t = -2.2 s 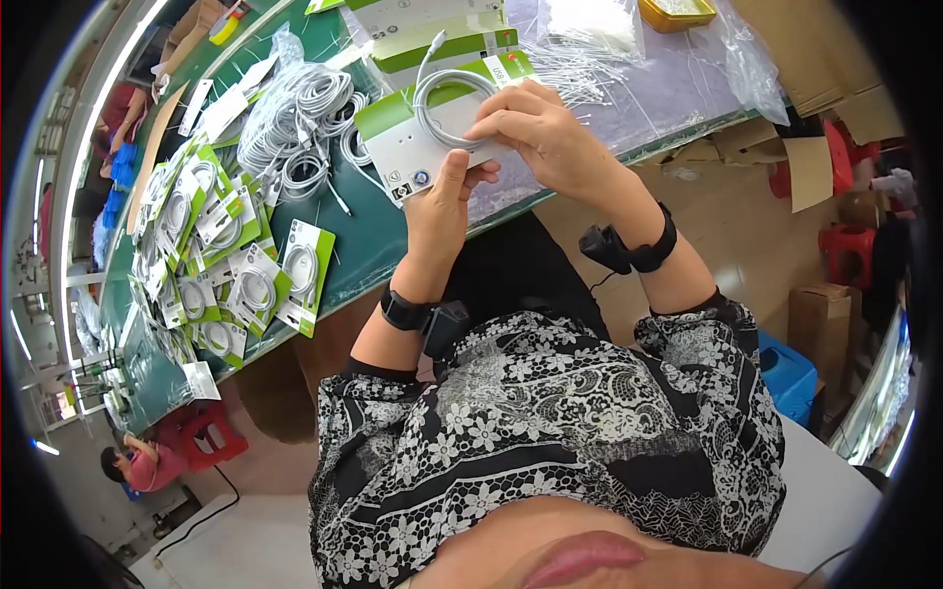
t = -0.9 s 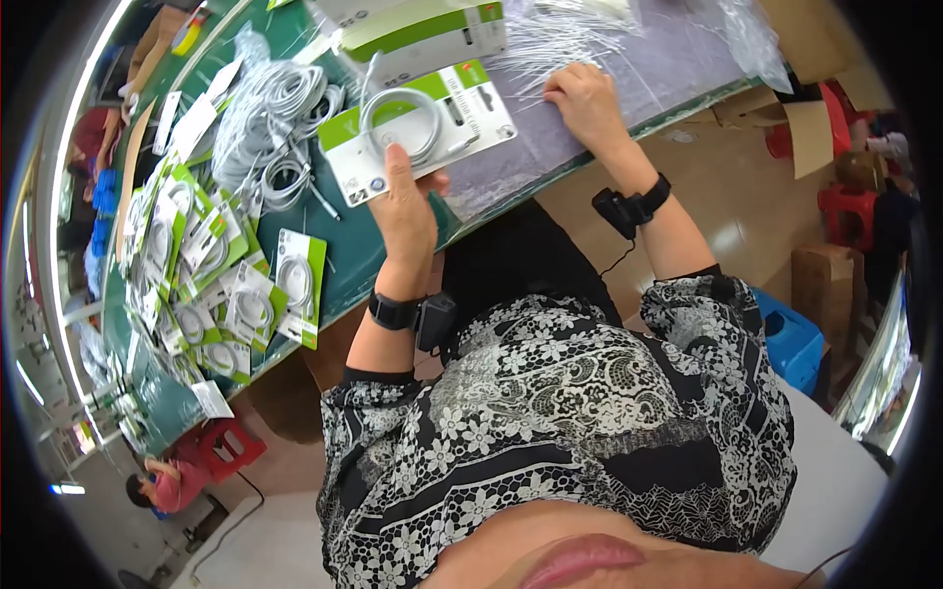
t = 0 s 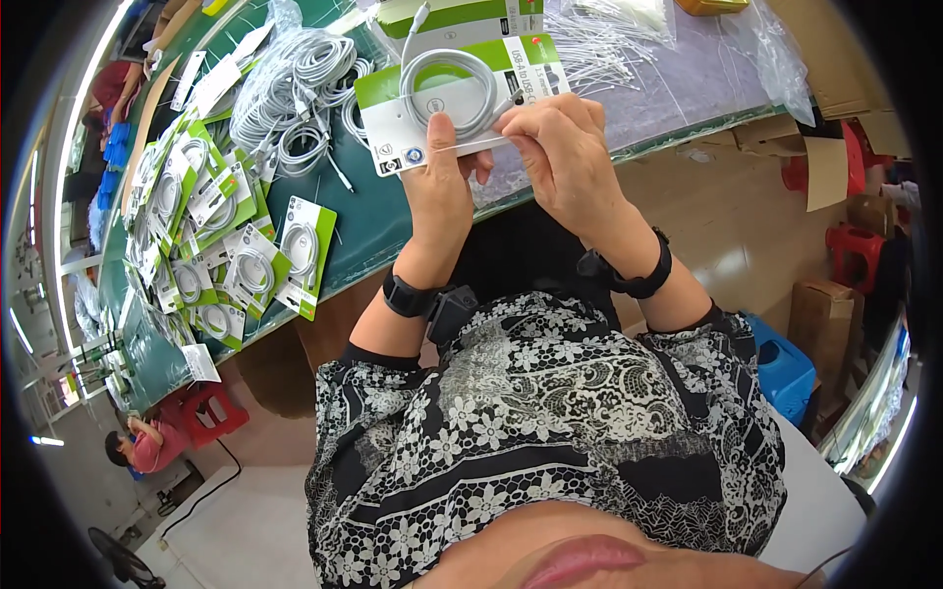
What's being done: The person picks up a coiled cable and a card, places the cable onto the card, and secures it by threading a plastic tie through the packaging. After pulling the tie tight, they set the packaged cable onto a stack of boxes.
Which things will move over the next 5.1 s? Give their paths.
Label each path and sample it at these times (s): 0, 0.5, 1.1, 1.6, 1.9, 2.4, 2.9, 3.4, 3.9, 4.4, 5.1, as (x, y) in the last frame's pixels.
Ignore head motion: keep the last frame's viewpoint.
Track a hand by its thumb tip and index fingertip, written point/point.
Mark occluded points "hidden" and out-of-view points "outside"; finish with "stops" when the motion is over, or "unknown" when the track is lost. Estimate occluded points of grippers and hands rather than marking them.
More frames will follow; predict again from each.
green and white packaging card: (463, 100) (463, 83) (471, 94) (464, 86) (467, 85) (396, 62) (365, 65) (365, 68) (368, 72) (461, 84) (497, 102)
coiled white USB cable: (448, 94) (430, 77) (432, 86) (416, 83) (420, 82) hidden hidden hidden hidden (406, 85) (487, 94)
white plastic zip tie: (474, 143) (507, 176) (485, 181) (501, 145) (493, 144) (460, 153) (442, 150) (439, 150) (435, 153) (440, 136) (497, 157)
left hand: (437, 111)/(458, 107) (418, 100)/(440, 92) (426, 110)/(449, 102) (410, 106)/(438, 94) (409, 106)/(440, 99) (388, 107)/(407, 105) (375, 111)/(383, 112) (373, 113)/(381, 111) (370, 117)/(381, 116) (404, 113)/(437, 99) (476, 128)/(471, 109)
right hand: (512, 137)/(516, 133) (538, 169)/(543, 167) (533, 158)/(534, 155) (535, 151)/(534, 146) (527, 156)/(526, 151) (517, 168)/(515, 162) (503, 173)/(500, 166) (501, 173)/(501, 168) (497, 176)/(496, 172) (521, 144)/(530, 124) (514, 158)/(516, 150)

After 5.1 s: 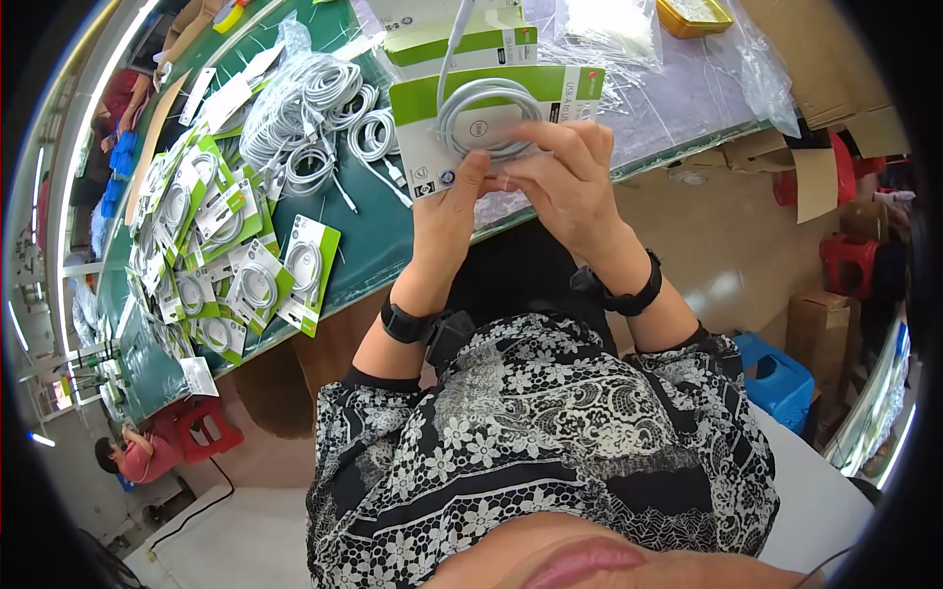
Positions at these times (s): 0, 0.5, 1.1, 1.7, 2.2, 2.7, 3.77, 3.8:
green and white packaging card: (498, 125) (499, 131) (499, 110) (568, 170) (589, 218) (600, 230) (482, 121) (481, 120)
coiled white USB cable: (489, 118) (515, 132) (521, 125) (614, 210) (642, 319) (655, 319) (485, 124) (483, 124)
white plastic zip tie: (498, 177) (508, 166) hidden hidden hidden hidden (504, 156) (503, 156)
left hand: (478, 149)/(473, 132) (483, 167)/(469, 146) (475, 159)/(457, 137) (526, 190)/(510, 156) (524, 220)/(535, 198) (534, 224)/(550, 211) (474, 155)/(452, 127) (473, 155)/(451, 128)
right hand: (513, 179)/(516, 170) (512, 180)/(515, 171) (514, 150)/(510, 139) (521, 184)/(508, 149) (539, 230)/(506, 200) (571, 233)/(541, 209) (530, 165)/(530, 154) (529, 168)/(528, 156)

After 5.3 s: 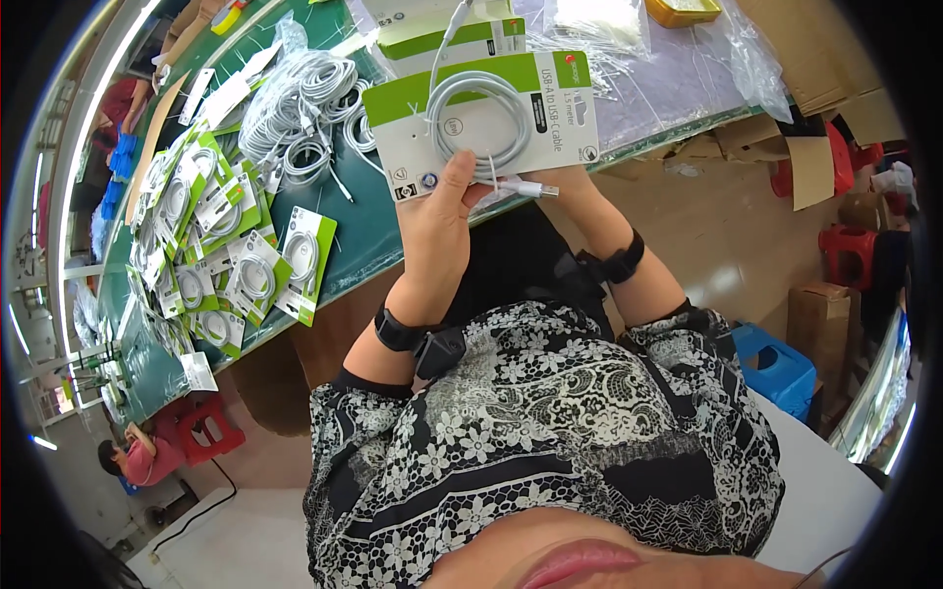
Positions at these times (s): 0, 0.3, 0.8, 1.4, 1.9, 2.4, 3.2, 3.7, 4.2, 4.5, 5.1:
green and white packaging card: (483, 122) (494, 122) (481, 124) (458, 136) (445, 144) (443, 157) (441, 163) (441, 156) (462, 154) (478, 164) (472, 132)
coiled white USB cable: (480, 124) (491, 120) (483, 118) (463, 127) (446, 137) (452, 147) (442, 155) (431, 150) (457, 146) (491, 160) (464, 116)
white plastic zip tie: (494, 174) (497, 164) (497, 156) (482, 166) (472, 173) hidden hidden (457, 179) (477, 182) hidden hidden
left hand: (461, 160)/(444, 132) (473, 151)/(457, 120) (467, 156)/(458, 127) (461, 167)/(453, 141) (447, 175)/(425, 146) (451, 187)/(435, 153) (446, 193)/(439, 165) (435, 185)/(429, 160) (451, 186)/(446, 168) (454, 180)/(452, 174) (435, 194)/(434, 162)
right hand: (490, 162)/(499, 108) (491, 149)/(503, 113) (534, 162)/(516, 141) (499, 170)/(483, 154) (563, 123)/(559, 109) (502, 188)/(484, 171) (489, 186)/(463, 175) (538, 143)/(533, 115) (487, 185)/(477, 167) (469, 231)/(463, 232) (499, 165)/(489, 168)

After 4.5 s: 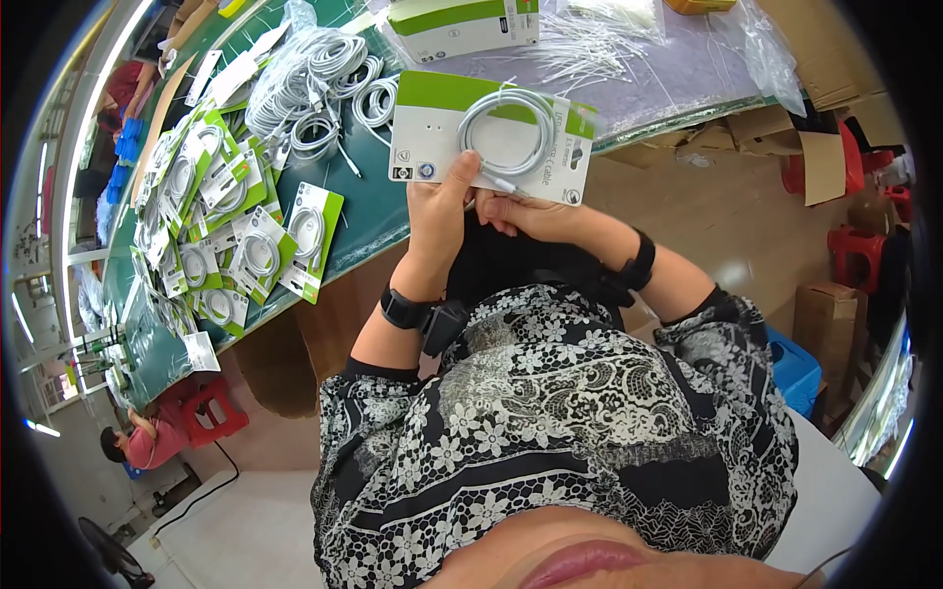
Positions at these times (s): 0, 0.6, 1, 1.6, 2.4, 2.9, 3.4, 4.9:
green and white packaging card: (494, 137) (488, 103) (485, 184) (523, 222) (464, 141) (459, 135) (460, 155) (473, 153)
coiled white USB cable: (507, 133) (479, 86) (480, 160) (491, 227) (477, 160) (486, 145) (486, 151) (493, 148)
left hand: (468, 151)/(466, 146) (448, 165)/(447, 134) (419, 215)/(469, 182) (465, 271)/(518, 218) (489, 192)/(459, 154) (459, 177)/(457, 147) (462, 191)/(456, 153) (466, 177)/(465, 154)
right hand: (482, 206)/(476, 207) (516, 137)/(505, 140) (540, 199)/(524, 201) (538, 219)/(524, 218) (471, 195)/(472, 163) (497, 182)/(483, 166) (503, 188)/(497, 164) (506, 175)/(505, 164)

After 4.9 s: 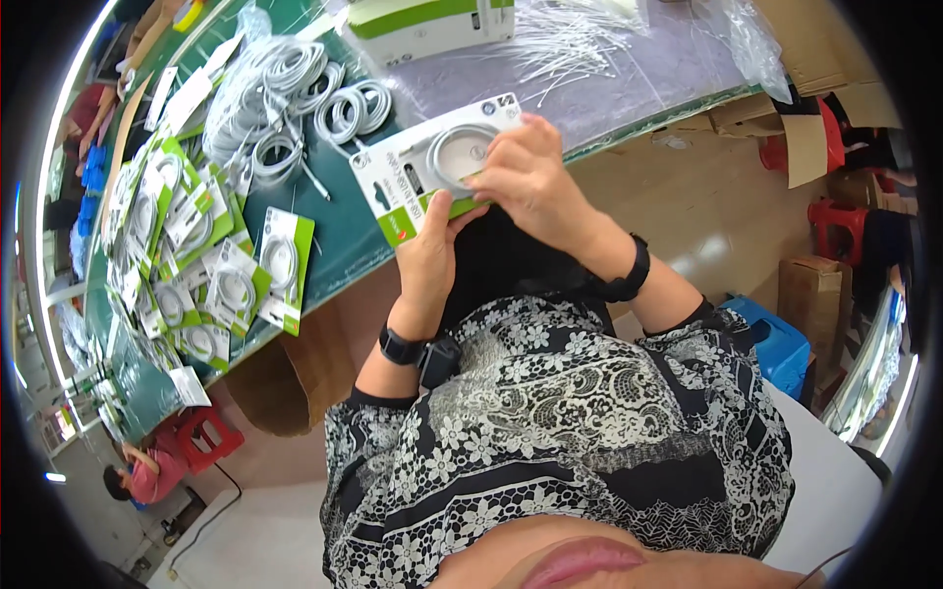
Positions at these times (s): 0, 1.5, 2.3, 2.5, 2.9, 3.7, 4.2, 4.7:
green and white packaging card: (446, 166) (423, 139) (326, 113) (324, 115) (327, 115) (429, 122) (427, 138) (436, 143)
coiled white USB cable: (467, 159) (400, 150) hidden hidden hidden (450, 120) (470, 131) (451, 136)
white plastic zip tie: hidden hidden hidden hidden hidden (412, 88) (438, 101) hidden
white plastic zip tie: hidden (535, 84) (393, 166) (384, 170) (384, 170) (448, 196) (470, 183) hidden
left hand: (441, 193)/(437, 167) (370, 185)/(388, 162) (349, 172)/(355, 167) (349, 174)/(353, 167) (352, 173)/(354, 168) (406, 167)/(415, 137) (422, 180)/(415, 148) (415, 169)/(406, 146)
right hand: (484, 188)/(482, 177) (553, 78)/(553, 77) (455, 154)/(440, 145) (443, 160)/(426, 151) (440, 163)/(424, 153) (494, 146)/(493, 114) (482, 175)/(463, 153) (485, 162)/(475, 150)

